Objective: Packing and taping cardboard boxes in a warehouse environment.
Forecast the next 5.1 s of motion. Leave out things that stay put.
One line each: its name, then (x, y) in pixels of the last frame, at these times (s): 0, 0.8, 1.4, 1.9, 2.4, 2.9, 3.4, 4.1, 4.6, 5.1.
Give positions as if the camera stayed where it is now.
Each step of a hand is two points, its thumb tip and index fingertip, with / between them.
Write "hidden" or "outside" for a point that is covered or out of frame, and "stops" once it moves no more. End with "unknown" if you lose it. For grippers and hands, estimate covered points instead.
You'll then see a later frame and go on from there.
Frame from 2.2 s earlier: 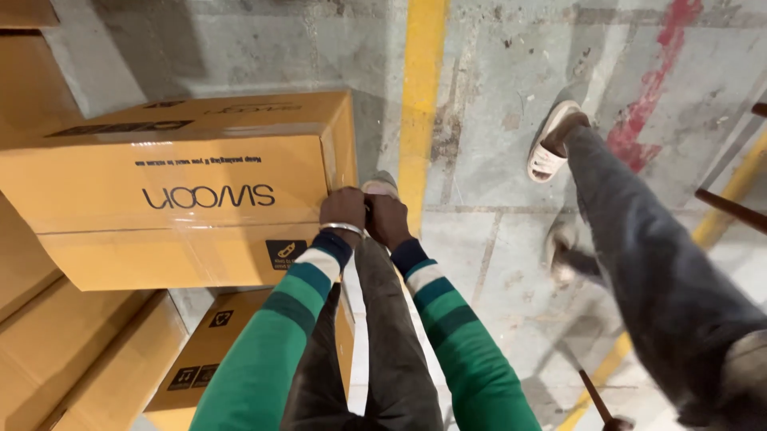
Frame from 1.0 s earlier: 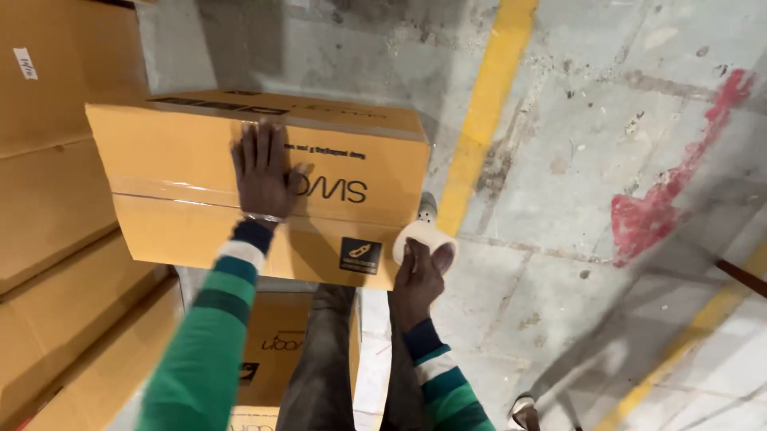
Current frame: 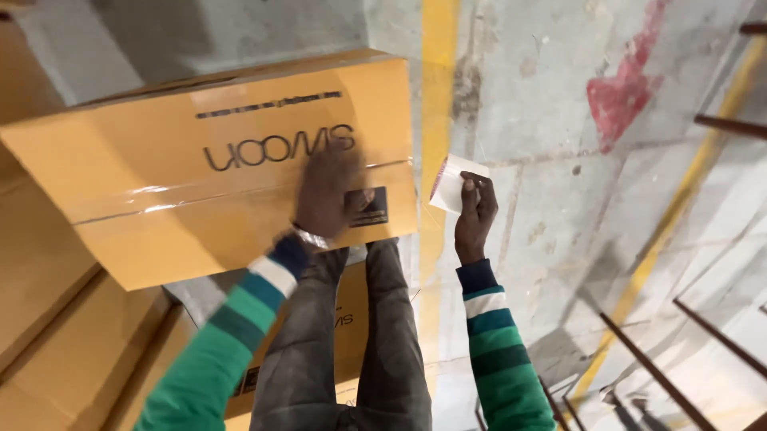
sealed Swoon cardboard box: (228, 168) (404, 194) stops
roll of clear packing tape: (459, 186) (414, 258) (465, 218) (479, 196) (480, 231) (441, 248) (436, 246) (442, 248) (449, 241) (444, 221)
left hand: (365, 187)/(350, 149) (418, 272)/(421, 246) (416, 83)/(408, 80) (394, 68)/(381, 51) (431, 76)/(422, 63) (445, 105)/(436, 62) (429, 169)/(422, 126) (439, 185)/(433, 164) (456, 228)/(457, 209) (436, 219)/(444, 203)
right hand: (466, 183)/(458, 179) (421, 262)/(408, 260) (447, 238)/(481, 181) (462, 213)/(491, 165) (468, 247)/(488, 205) (432, 258)/(435, 246) (427, 255)/(429, 244) (433, 253)/(435, 244) (443, 250)/(443, 235) (432, 224)/(451, 203)

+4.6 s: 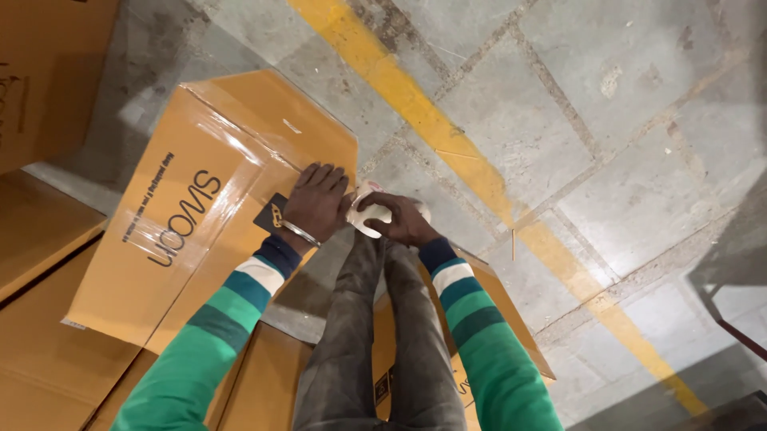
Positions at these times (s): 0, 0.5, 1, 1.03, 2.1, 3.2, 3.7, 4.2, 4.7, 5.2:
sealed Swoon cardboard box: (204, 215) (204, 215) (204, 215) (204, 215) (204, 215) (112, 241) (24, 326) stops
roll of clear packing tape: (372, 211) (367, 191) (359, 205) (360, 206) (460, 274) (255, 152) (171, 364) (123, 380) (117, 373) (125, 365)
left hand: (351, 198)/(346, 179) (358, 195)/(355, 175) (350, 179)/(346, 174) (350, 179)/(347, 174) (338, 208)/(347, 182) (212, 307)/(220, 319) (177, 371)/(151, 354) (126, 302)/(133, 301) (142, 282)/(147, 285) (112, 330)/(139, 293)
right hand: (365, 224)/(363, 208) (354, 202)/(361, 171) (355, 179)/(353, 168) (356, 178)/(353, 168) (459, 272)/(457, 269) (253, 155)/(258, 142) (175, 355)/(177, 350) (130, 394)/(104, 354) (119, 385)/(102, 350) (126, 377)/(112, 341)

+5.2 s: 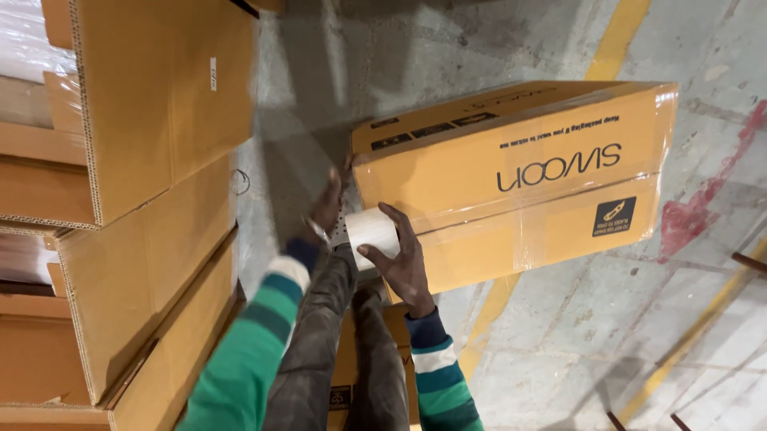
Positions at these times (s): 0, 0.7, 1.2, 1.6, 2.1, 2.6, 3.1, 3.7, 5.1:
roll of clear packing tape: (373, 237) (396, 284) (417, 322) (416, 312) (414, 314) (411, 312) hidden hidden (455, 310)
left hand: (337, 174)/(360, 163) (363, 168)/(357, 171) (360, 160)/(354, 166) (361, 160)/(356, 165) (349, 170)/(355, 170) (395, 181)/(354, 166) (422, 280)/(393, 259) (418, 277)/(419, 256) (419, 264)/(414, 262)
right hand: (359, 247)/(382, 203) (388, 293)/(406, 259) (417, 321)/(414, 318) (414, 307)/(412, 305) (410, 308)/(409, 305) (412, 306)/(409, 302) (421, 294)/(416, 288) (417, 279)/(432, 256) (447, 306)/(447, 299)

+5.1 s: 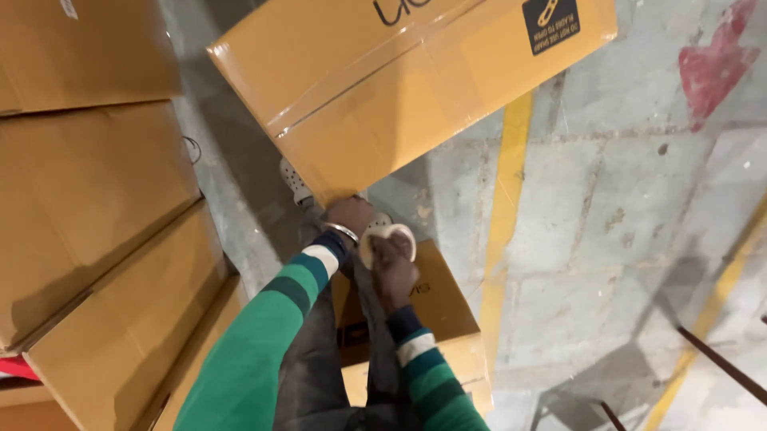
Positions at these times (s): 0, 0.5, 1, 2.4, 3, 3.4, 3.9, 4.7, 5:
sealed Swoon cardboard box: (401, 72) (401, 72) (401, 72) (396, 164) (395, 235) (345, 224) (323, 212) (312, 236) (320, 259)
roll of clear packing tape: (387, 245) (404, 137) (401, 146) (572, 358) (658, 264) (570, 137) (472, 73) (476, 107) (456, 114)
left hand: (363, 212)/(360, 211) (348, 215)/(364, 213) (286, 176)/(319, 172) (487, 203)/(498, 166) (563, 303)/(555, 295) (407, 246)/(385, 224) (279, 280)/(252, 285) (394, 288)/(392, 281) (408, 295)/(408, 291)
right hand: (376, 243)/(377, 236) (372, 148)/(370, 143) (373, 159)/(371, 151) (568, 353)/(564, 351) (658, 264)/(647, 261) (578, 126)/(572, 124) (483, 84)/(479, 84) (481, 127)/(476, 128) (467, 133)/(457, 132)

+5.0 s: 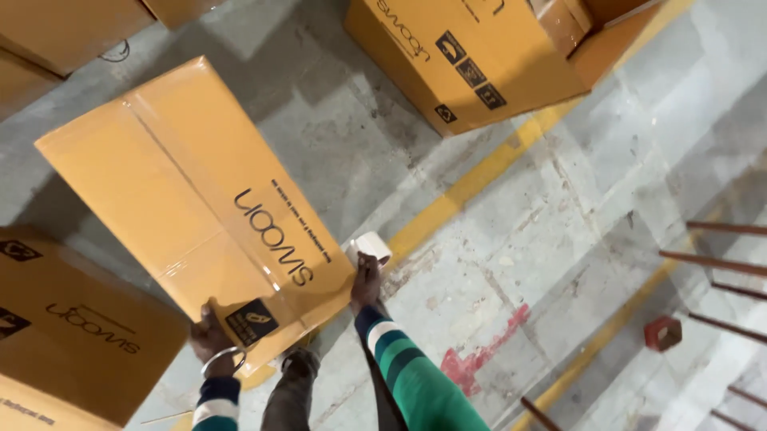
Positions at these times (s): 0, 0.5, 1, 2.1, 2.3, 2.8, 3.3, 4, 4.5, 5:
sealed Swoon cardboard box: (198, 215) (109, 302) stops
roll of clear packing tape: (369, 251) (350, 285) (379, 246) (413, 189) (399, 171) (292, 96) (260, 121) (162, 198) (192, 45) outside
open Swoon cardboard box: (491, 57) (491, 57) (491, 57) (395, 82) (412, 83) (407, 88) (376, 173) (348, 193) (328, 153) (284, 132)
red drawstring pouch: hidden outside outside (378, 3) outside outside (411, 30) (400, 118) (418, 140) (357, 148)
left hand: (205, 310)/(204, 310) (306, 316)/(305, 309) (379, 246)/(384, 220) (431, 144)/(392, 122) (415, 135)/(385, 102) (324, 97)/(334, 59) (320, 92)/(322, 39) (207, 131)/(199, 122) outside outside
right hand: (362, 266)/(359, 260) (358, 297)/(357, 296) (396, 242)/(390, 236) (525, 95)/(524, 92) (525, 124)/(524, 123) (438, 216)/(453, 220) (268, 299)/(277, 284) (476, 252)/(472, 251) (418, 269)/(425, 265) (409, 169)/(421, 161)

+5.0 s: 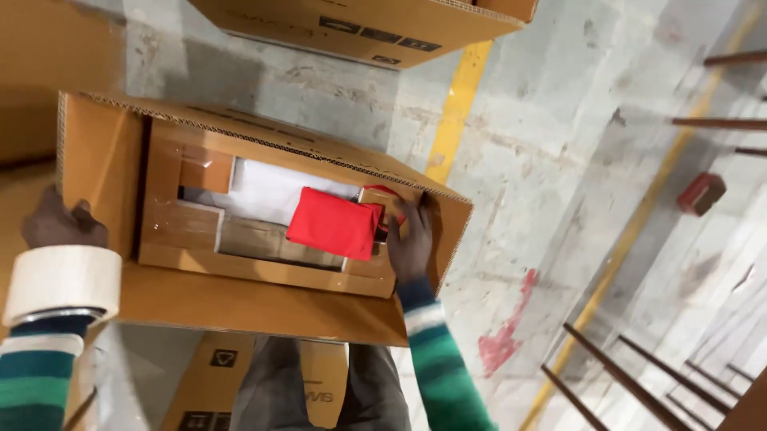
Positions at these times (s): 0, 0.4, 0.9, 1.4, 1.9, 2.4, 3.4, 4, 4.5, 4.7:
roll of clear packing tape: (65, 285) (111, 289) (260, 241) (237, 257) (257, 240) (243, 241) (266, 212) (290, 220) (317, 269) (292, 267)
open Swoon cardboard box: (264, 215) (232, 122) stops
red drawstring pouch: (334, 224) (326, 224) (365, 236) (355, 250) (363, 236) (360, 237) (352, 210) (368, 211) (377, 207) (377, 207)
left hand: (76, 211)/(76, 201) (171, 201)/(143, 176) (311, 248)/(333, 204) (285, 236)/(316, 208) (301, 210)/(326, 191) (287, 210)/(305, 185) (294, 196)/(325, 175) (311, 215)/(352, 180) (344, 252)/(368, 213) (330, 252)/(347, 208)
right hand: (394, 220)/(400, 206) (382, 221)/(385, 218) (414, 330)/(417, 319) (404, 336)/(407, 328) (402, 318)/(405, 311) (404, 326)/(411, 322) (402, 274)/(402, 272) (399, 273)/(402, 266) (420, 293)/(420, 293) (404, 277)/(398, 278)

